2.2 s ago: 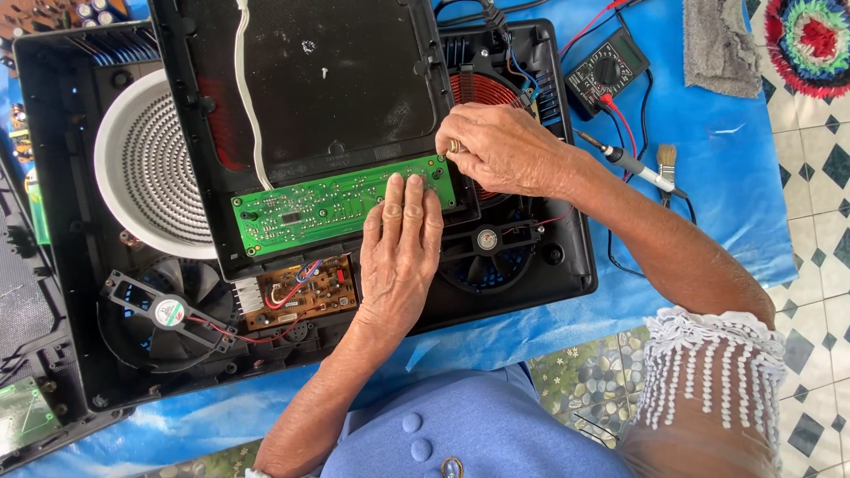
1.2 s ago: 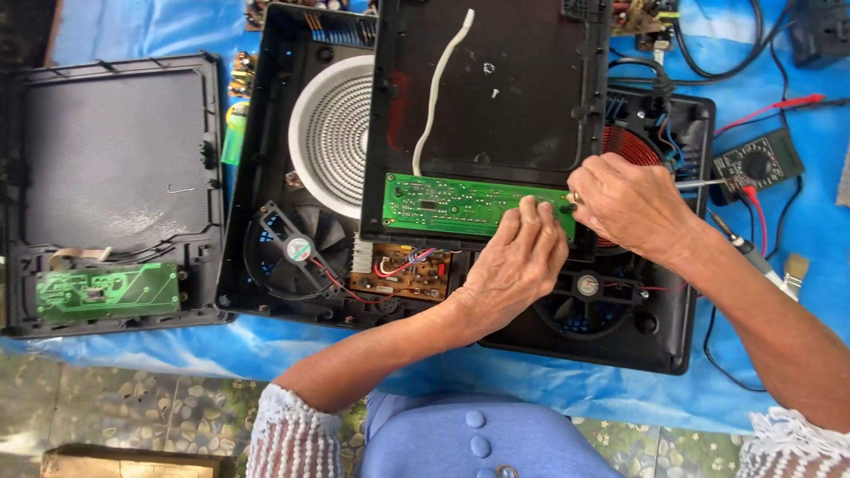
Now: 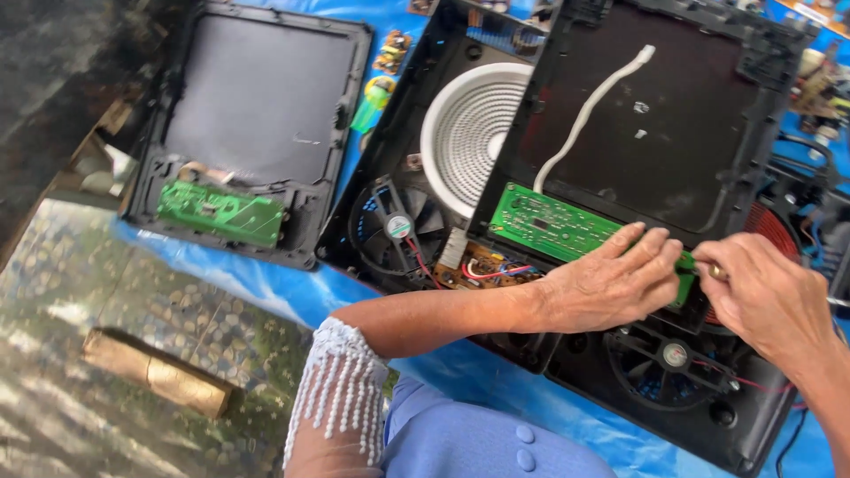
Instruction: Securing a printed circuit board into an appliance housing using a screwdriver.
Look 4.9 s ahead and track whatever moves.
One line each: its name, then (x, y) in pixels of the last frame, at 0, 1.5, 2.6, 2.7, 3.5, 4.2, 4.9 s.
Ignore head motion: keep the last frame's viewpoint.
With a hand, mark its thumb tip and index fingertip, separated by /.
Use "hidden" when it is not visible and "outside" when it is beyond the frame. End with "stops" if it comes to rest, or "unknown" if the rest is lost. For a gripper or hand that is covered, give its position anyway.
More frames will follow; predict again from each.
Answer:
clear-handled tester screwdriver with brass cap: (744, 276) (844, 273) (824, 283) (825, 284) (809, 250) (818, 253) (803, 252)
left hand: (658, 283)/(670, 273) (650, 310)/(692, 269) (647, 312)/(687, 268) (646, 312)/(687, 268) (641, 312)/(683, 267) (635, 308)/(684, 263) (628, 311)/(682, 263)
right hand: (708, 264)/(704, 260) (808, 264)/(811, 253) (803, 275)/(806, 265) (803, 275)/(806, 265) (774, 230)/(808, 230) (827, 252)/(816, 219) (819, 252)/(815, 212)

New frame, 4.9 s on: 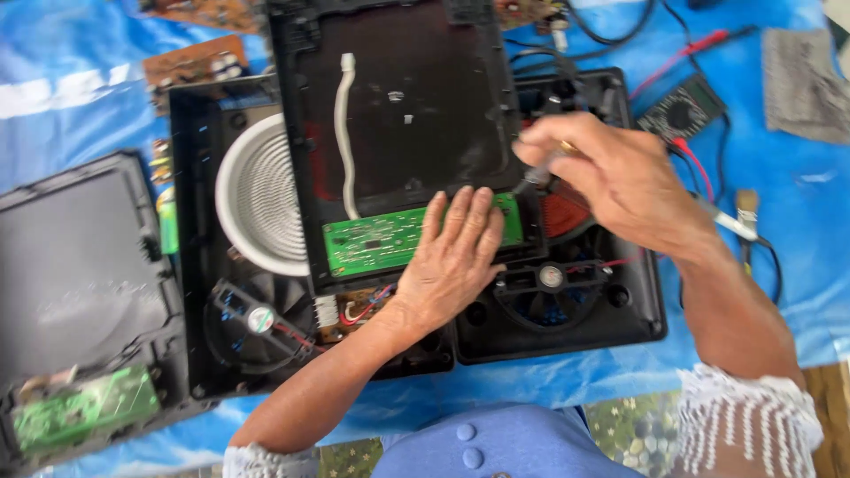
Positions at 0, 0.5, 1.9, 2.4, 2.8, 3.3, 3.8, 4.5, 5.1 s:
clear-handled tester screwdriver with brass cap: (542, 170) (543, 164) (536, 179) (544, 171) (550, 160) (456, 115) (459, 107) (481, 207) (509, 254)
small silver screw: (408, 119) (408, 119) (408, 119) (408, 119) (408, 119) (408, 119) hidden hidden (424, 244)
left hand: (496, 268)/(499, 211) (504, 262)/(496, 210) (498, 267)/(498, 210) (496, 266)/(498, 212) (497, 265)/(498, 211) (498, 265)/(499, 216) (471, 236)/(458, 185) (391, 188)/(407, 184) (411, 248)/(414, 256)
right hand: (552, 164)/(529, 135) (561, 147)/(544, 120) (547, 176)/(524, 149) (513, 180)/(547, 157) (525, 161)/(528, 158) (437, 124)/(435, 120) (410, 123)/(415, 114) (422, 164)/(418, 204) (418, 259)/(427, 242)

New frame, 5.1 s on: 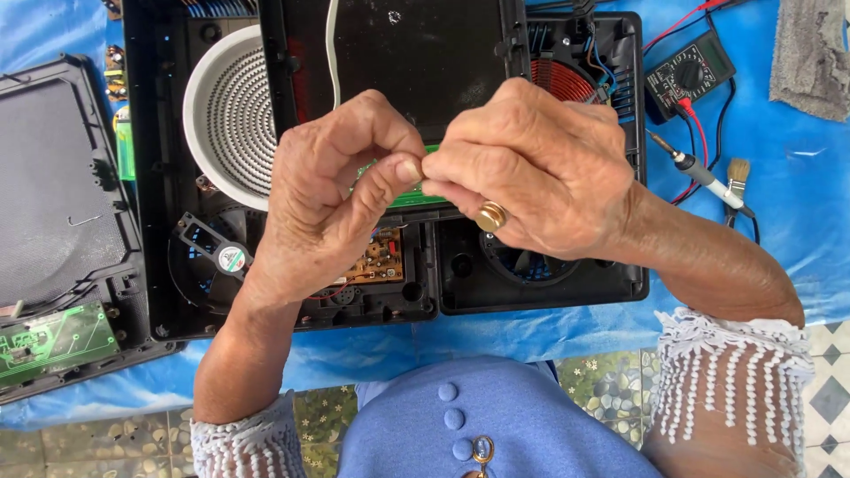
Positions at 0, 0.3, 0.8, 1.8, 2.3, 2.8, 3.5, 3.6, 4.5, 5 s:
clear-handled tester screwdriver with brass cap: (531, 170) (526, 187) (609, 172) (586, 184) (584, 180) (589, 166) (573, 171) (576, 166) (580, 193) (567, 200)
small silver screw: (424, 170) (425, 177) (530, 174) hidden hidden hidden hidden hidden hidden hidden
left hand: (418, 157)/(417, 173) (417, 167)/(422, 181) (373, 168)/(369, 167) (421, 236)/(422, 208) stops
right hand: (425, 170)/(435, 154) (437, 170)/(447, 170) (534, 166)/(545, 173) (522, 188)/(528, 188) (522, 188)/(527, 187) (526, 187)/(536, 180) (521, 180)/(537, 185) (532, 174)/(537, 178) (526, 187)/(520, 183) (531, 189)/(515, 193)

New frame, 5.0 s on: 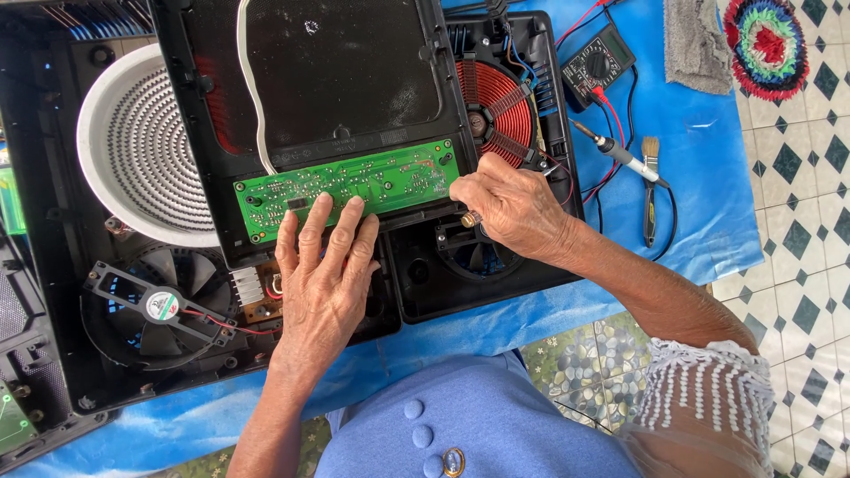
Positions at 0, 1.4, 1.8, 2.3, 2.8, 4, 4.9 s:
clear-handled tester screwdriver with brass cap: (507, 197) (506, 192) (508, 190) (534, 182) (525, 184) (524, 183) (505, 181)
left hand: (374, 255)/(373, 220) (373, 255)/(374, 220) (386, 251)/(397, 221) (451, 258)/(455, 206) (441, 247)/(456, 207) stops
right hand: (472, 189)/(457, 195) (459, 186)/(459, 189) (461, 188)/(458, 191) (501, 195)/(497, 169) (518, 188)/(513, 176) (514, 188)/(511, 178) (495, 180)/(505, 166)

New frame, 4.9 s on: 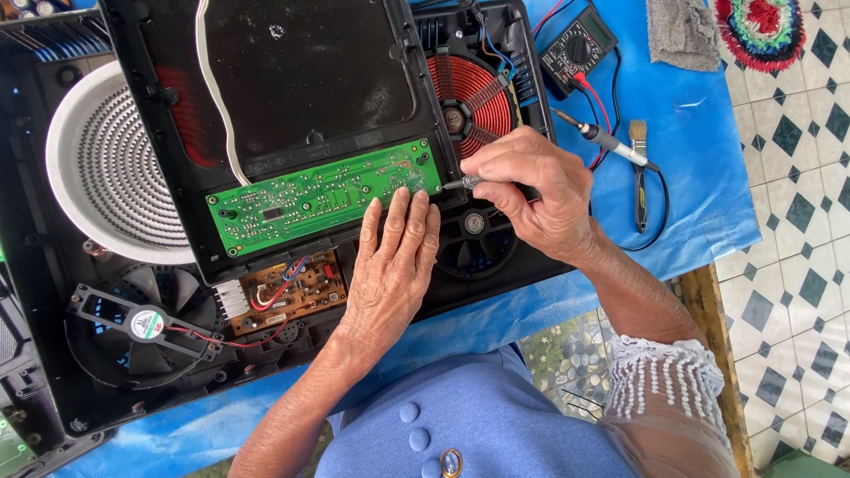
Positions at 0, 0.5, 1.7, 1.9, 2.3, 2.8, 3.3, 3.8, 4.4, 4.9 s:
clear-handled tester screwdriver with brass cap: (478, 181) (479, 176) (486, 166) (484, 171) (475, 174) (479, 174) (482, 172) (482, 183) (480, 190) (558, 215)
left hand: (431, 246)/(435, 210) (432, 255)/(437, 212) (487, 171)/(479, 167) (495, 191)/(482, 163) (490, 182)/(477, 180) (489, 183)/(477, 176) (486, 179)/(471, 177) (479, 186)/(464, 184) (345, 189)/(325, 165) outside
right hand: (468, 180)/(477, 166) (474, 171)/(480, 145) (493, 160)/(471, 138) (482, 172)/(490, 144) (486, 180)/(475, 158) (484, 187)/(478, 154) (487, 184)/(476, 151) (486, 200)/(481, 161) (473, 213)/(493, 175) (613, 255)/(608, 214)

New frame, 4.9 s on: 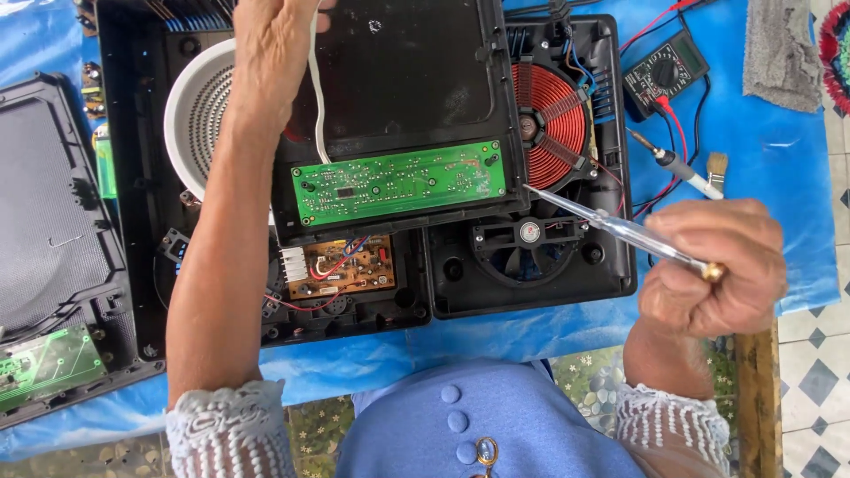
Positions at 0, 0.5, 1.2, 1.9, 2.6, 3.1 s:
clear-handled tester screwdriver with brass cap: (624, 231) (599, 222) (576, 223) (695, 178) (550, 194) (544, 188)
white ribbon cable: (316, 80) (368, 111) (357, 130) (342, 70) (342, 70) (338, 55)
left hand: outside (410, 90)/(407, 117) (427, 121)/(433, 136) (336, 112)/(330, 75) (260, 123)/(242, 66) (269, 110)/(245, 67)
right hand: (678, 279)/(677, 238) (635, 250)/(643, 229) (603, 248)/(612, 223) (694, 186)/(684, 182) (518, 176)/(531, 182) (520, 176)/(521, 189)

